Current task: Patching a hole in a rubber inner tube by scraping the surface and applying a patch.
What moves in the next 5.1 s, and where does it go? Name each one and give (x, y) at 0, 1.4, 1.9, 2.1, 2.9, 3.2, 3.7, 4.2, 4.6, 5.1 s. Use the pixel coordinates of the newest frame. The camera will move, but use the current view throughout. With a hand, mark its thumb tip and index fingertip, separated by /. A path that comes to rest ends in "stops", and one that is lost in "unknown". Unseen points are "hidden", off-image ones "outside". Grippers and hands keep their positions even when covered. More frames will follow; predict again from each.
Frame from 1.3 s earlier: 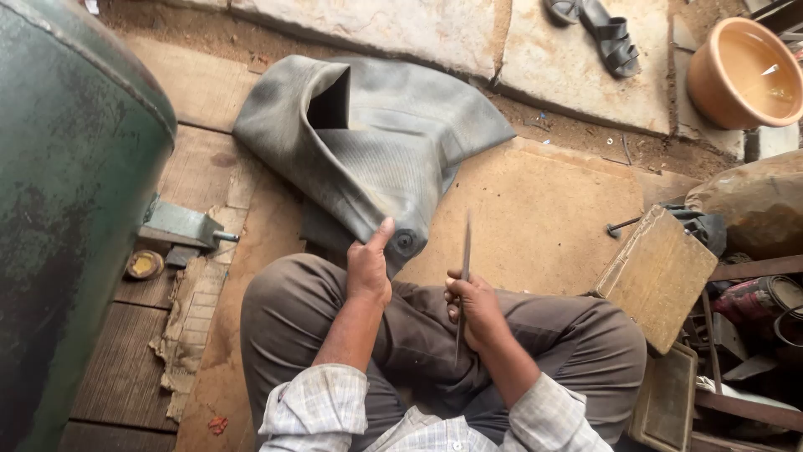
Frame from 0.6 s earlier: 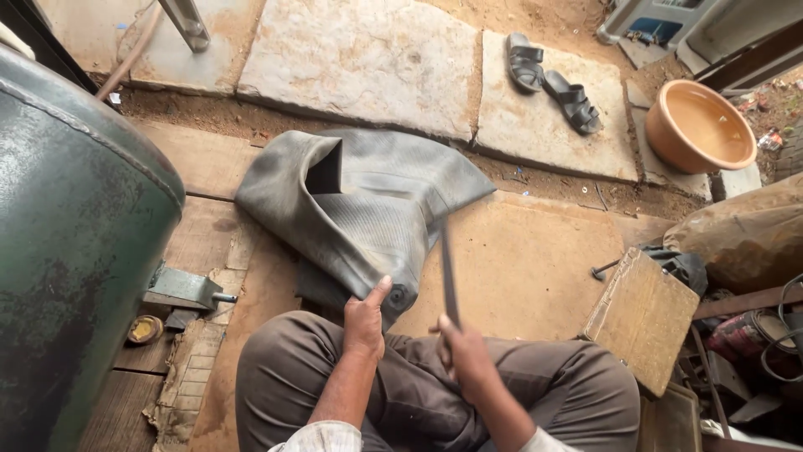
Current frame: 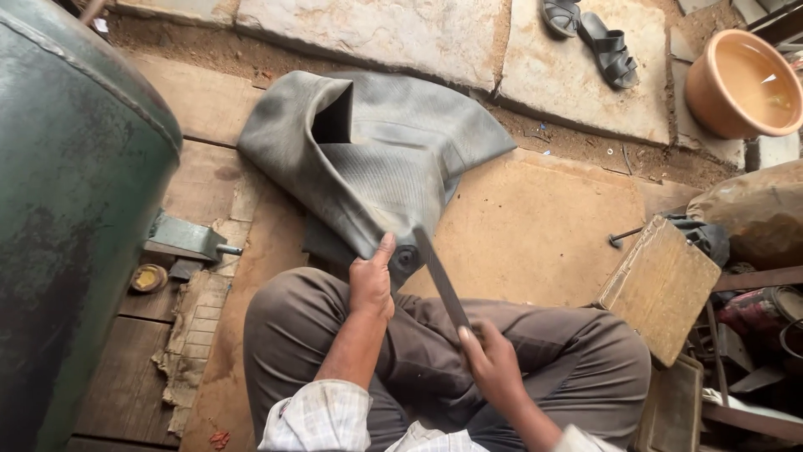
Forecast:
gray rubber inner tube: (373, 157) (366, 149) (368, 154) (366, 154) (367, 154) (364, 150) (367, 151) (376, 164) (371, 156) (394, 142)
long metal rasp file: (447, 291) (435, 294) (436, 283) (421, 273) (405, 215) (434, 296) (426, 270) (412, 218) (451, 243) (473, 258)
left hand: (389, 234)/(394, 236) (391, 238)/(397, 242) (389, 241)/(394, 243) (388, 241)/(392, 238) (388, 239)/(394, 242) (386, 239)/(391, 240) (385, 238)/(390, 239) (386, 241)/(392, 238) (380, 234)/(386, 231) (388, 176)/(399, 179)
right hand: (463, 330)/(462, 330) (453, 342)/(455, 309) (455, 328)/(456, 295) (436, 315)/(438, 280) (418, 258)/(421, 226) (452, 346)/(454, 310) (447, 314)/(443, 283) (422, 254)/(426, 227) (453, 274)/(451, 281) (471, 269)/(466, 275)

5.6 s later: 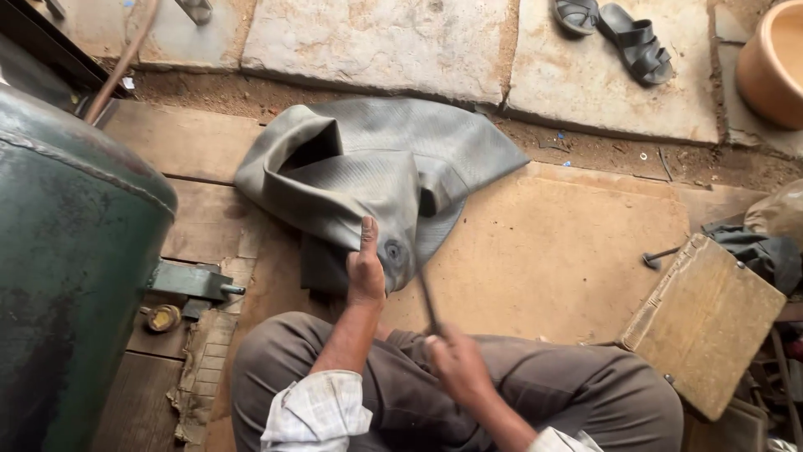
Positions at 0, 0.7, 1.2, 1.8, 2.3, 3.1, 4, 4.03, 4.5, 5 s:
gray rubber inner tube: (373, 173) (373, 184) (378, 188) (382, 208) (361, 200) (360, 192) (359, 198) (361, 195) (406, 184) (397, 194)
long metal rasp file: (433, 319) (420, 321) (472, 289) (421, 297) (413, 308) (437, 291) (446, 256) (443, 252) (472, 269) (457, 269)
left hand: (368, 219)/(393, 228) (370, 226)/(380, 269) (378, 233)/(385, 245) (356, 282)/(383, 275) (349, 280)/(366, 277) (351, 281)/(371, 285) (352, 276)/(367, 279) (351, 275)/(367, 277) (330, 237)/(332, 236) (322, 216)/(332, 216)
right hand: (433, 341)/(428, 337) (426, 348)/(427, 362) (442, 338)/(439, 351) (435, 340)/(438, 335) (440, 345)/(434, 361) (438, 325)/(430, 340) (439, 292)/(445, 284) (437, 293)/(443, 285) (476, 325)/(473, 311) outside

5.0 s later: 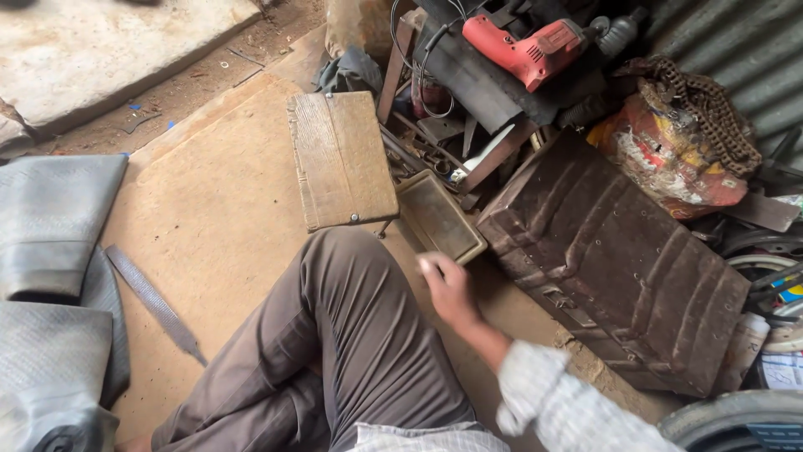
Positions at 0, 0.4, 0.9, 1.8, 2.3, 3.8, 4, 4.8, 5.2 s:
gray rubber inner tube: (48, 295) outside outside outside outside outside outside outside outside
long metal rasp file: (153, 301) (153, 301) (153, 301) (153, 301) (168, 294) (131, 347) (83, 348) (82, 428) (7, 407)
left hand: outside (34, 436)/(56, 407) (35, 451)/(80, 411) (48, 441)/(92, 411) (49, 440)/(94, 411) (65, 418)/(96, 402) (61, 417)/(98, 404) (48, 439)/(80, 415) (45, 441)/(72, 415)
right hand: (425, 265)/(420, 260) (310, 270)/(306, 264) (127, 422)/(116, 407) (212, 357)/(208, 347) (194, 336)/(203, 304) (169, 357)/(167, 365) (143, 368)/(137, 355) (148, 438)/(109, 405) (95, 424)/(57, 387)

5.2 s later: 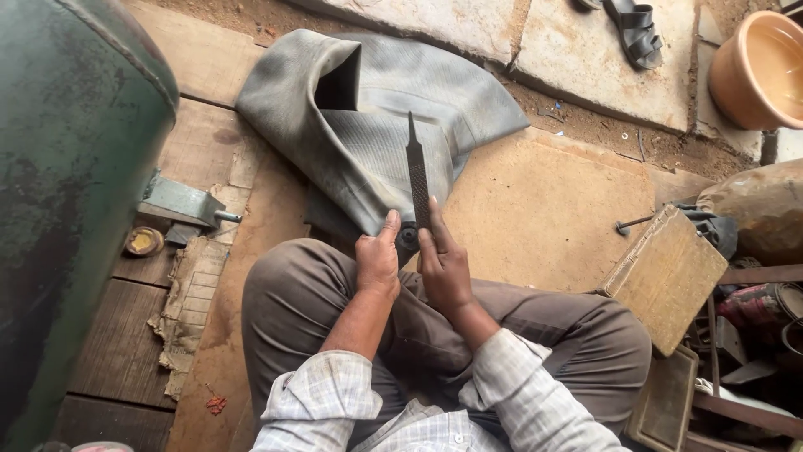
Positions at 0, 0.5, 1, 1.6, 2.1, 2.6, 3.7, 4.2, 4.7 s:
long metal rasp file: (418, 182) (420, 201) (430, 227) (427, 224) (432, 241) (422, 253) (426, 256) (453, 244) (441, 261)
left hand: (393, 211)/(400, 213) (394, 213)/(402, 218) (396, 213)/(404, 222) (394, 214)/(403, 221) (396, 216)/(399, 239) (393, 215)/(398, 238) (387, 212)/(396, 218) stops
right hand: (424, 236)/(434, 199) (428, 250)/(435, 216) (436, 276)/(445, 242) (430, 270)/(441, 235) (431, 289)/(444, 254) (426, 299)/(440, 263) (431, 305)/(441, 271) (450, 262)/(460, 252) (684, 355)/(684, 357)

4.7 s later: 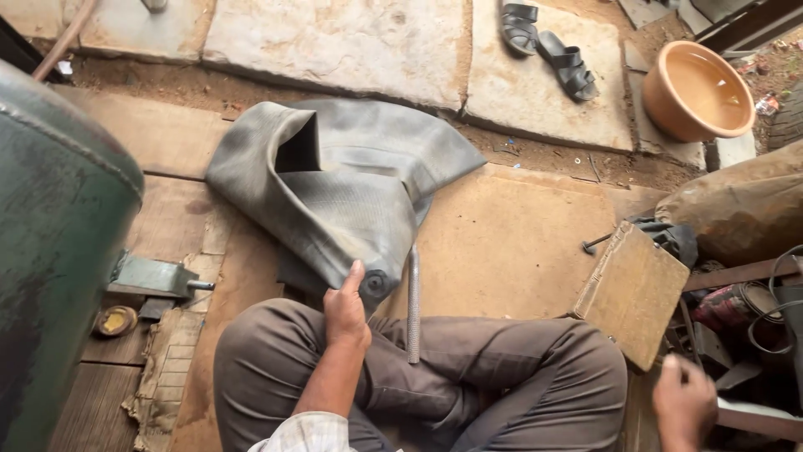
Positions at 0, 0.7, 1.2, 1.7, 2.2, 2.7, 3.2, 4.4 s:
gray rubber inner tube: (341, 185) (346, 189) (346, 187) (347, 189) (349, 188) (342, 181) (350, 182) (359, 175)
gold hinged tin box: (642, 412) (655, 405) (643, 417) (642, 410) (646, 413) (762, 384) (492, 241) (494, 244)
right hand: (670, 358)/(671, 360) (617, 412)/(687, 405) (645, 434)/(645, 447) (633, 418)/(623, 411) (639, 417)/(637, 418) (791, 400)/(775, 382) (510, 233)/(513, 227) (553, 216)/(550, 211)

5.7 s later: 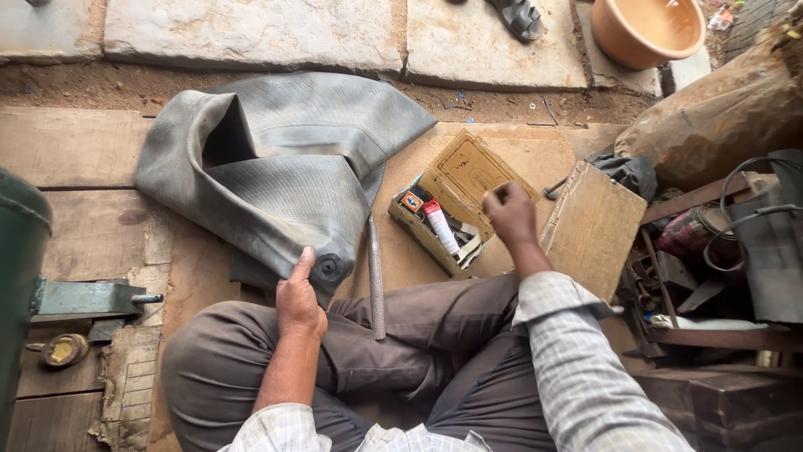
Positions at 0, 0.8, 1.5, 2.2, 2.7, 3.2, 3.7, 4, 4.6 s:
thin bent metal rod: (469, 206) (426, 227) (373, 252) (374, 250) (376, 245) (377, 247) (378, 255) (378, 252) (377, 273)
left hand: (307, 249)/(312, 243) (298, 246)/(314, 249) (306, 249)/(318, 247) (304, 250)/(318, 253) (305, 251)/(317, 251) (305, 251)/(316, 251) (304, 252)/(318, 254) (305, 251)/(319, 254) (306, 252)/(318, 268)
right hand: (488, 202)/(492, 202) (445, 246)/(443, 257) (368, 250)/(361, 253) (348, 261)/(347, 257) (351, 257)/(350, 257) (355, 261)/(353, 261) (353, 267)/(352, 265) (352, 263)/(352, 264) (348, 276)/(347, 272)

